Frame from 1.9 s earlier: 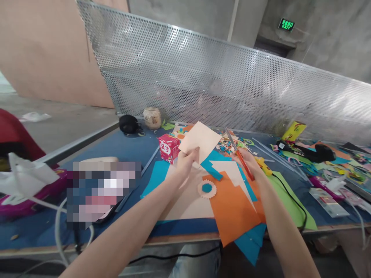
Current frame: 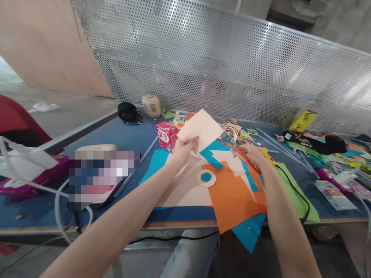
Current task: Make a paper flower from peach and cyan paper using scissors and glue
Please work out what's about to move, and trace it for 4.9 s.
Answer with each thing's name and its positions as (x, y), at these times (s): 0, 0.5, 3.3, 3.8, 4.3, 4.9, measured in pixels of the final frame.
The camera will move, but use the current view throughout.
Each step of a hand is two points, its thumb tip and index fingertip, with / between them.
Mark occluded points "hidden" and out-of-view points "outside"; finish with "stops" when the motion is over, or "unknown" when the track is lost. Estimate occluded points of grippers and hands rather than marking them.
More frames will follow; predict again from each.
peach paper sheet: (201, 129) (201, 129) hidden hidden (212, 144) (214, 137)
red and yellow scissors: (241, 152) (241, 152) (253, 138) (261, 135) (240, 136) (249, 137)
right hand: (229, 151)/(237, 158) (229, 152)/(236, 160) (244, 122)/(244, 139) (252, 124)/(253, 140) (228, 141)/(233, 139) (237, 137)/(238, 136)

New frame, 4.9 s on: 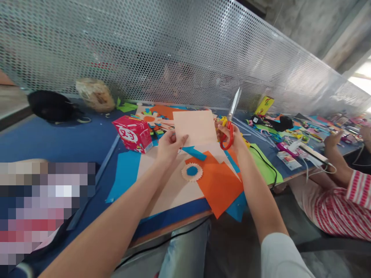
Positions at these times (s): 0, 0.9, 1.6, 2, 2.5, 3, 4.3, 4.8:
peach paper sheet: (195, 127) (211, 132) (199, 121) (186, 115) (164, 100) (175, 106) (178, 106) (178, 106)
red and yellow scissors: (229, 124) (242, 121) (228, 126) (225, 132) (213, 143) (210, 146) stops
left hand: (191, 136)/(185, 133) (195, 138)/(192, 136) (191, 136)/(189, 137) (179, 130)/(177, 134) (164, 121)/(161, 125) (174, 127)/(171, 130) stops
right hand: (218, 125)/(218, 124) (229, 121)/(232, 120) (217, 129)/(221, 125) (213, 132)/(219, 129) (203, 147)/(210, 146) (201, 151)/(209, 152) (201, 152)/(213, 153) (202, 152)/(215, 153)

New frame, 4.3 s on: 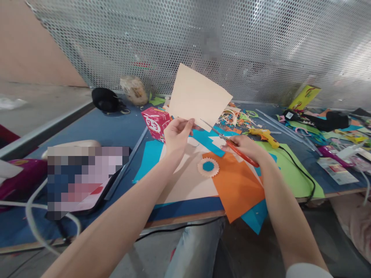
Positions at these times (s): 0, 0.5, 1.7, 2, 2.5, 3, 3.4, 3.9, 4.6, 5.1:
peach paper sheet: (198, 97) (198, 97) (199, 99) (199, 100) (201, 101) (202, 101) (203, 108) (204, 105) (206, 106) (207, 107)

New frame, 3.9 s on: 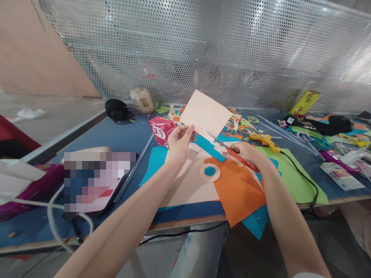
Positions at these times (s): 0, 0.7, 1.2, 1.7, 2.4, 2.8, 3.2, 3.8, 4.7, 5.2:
peach paper sheet: (205, 114) (207, 114) (208, 116) (208, 114) (213, 117) (213, 118) (215, 119) (203, 130) stops
left hand: (194, 127)/(190, 128) (196, 128)/(192, 129) (198, 129)/(194, 130) (198, 129)/(194, 132) (200, 131)/(198, 135) (202, 131)/(199, 136) (203, 132)/(201, 137) (203, 132)/(201, 137) (202, 135)/(198, 136) (203, 135)/(199, 138)

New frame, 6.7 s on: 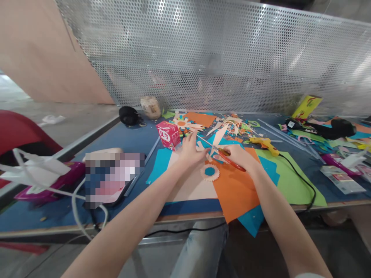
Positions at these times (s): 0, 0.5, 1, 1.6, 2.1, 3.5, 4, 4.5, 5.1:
peach paper sheet: (216, 137) (219, 141) (190, 118) (188, 115) (195, 117) (192, 115) stops
red and yellow scissors: (223, 155) (221, 157) (229, 146) (223, 152) (228, 148) (226, 151) stops
left hand: (208, 149)/(204, 139) (211, 151)/(212, 153) (190, 129)/(184, 135) (188, 126)/(186, 129) (196, 130)/(194, 136) stops
right hand: (215, 158)/(220, 158) (213, 157)/(214, 154) (219, 145)/(224, 147) (214, 154)/(222, 157) (217, 149)/(227, 153) (216, 154)/(226, 157) stops

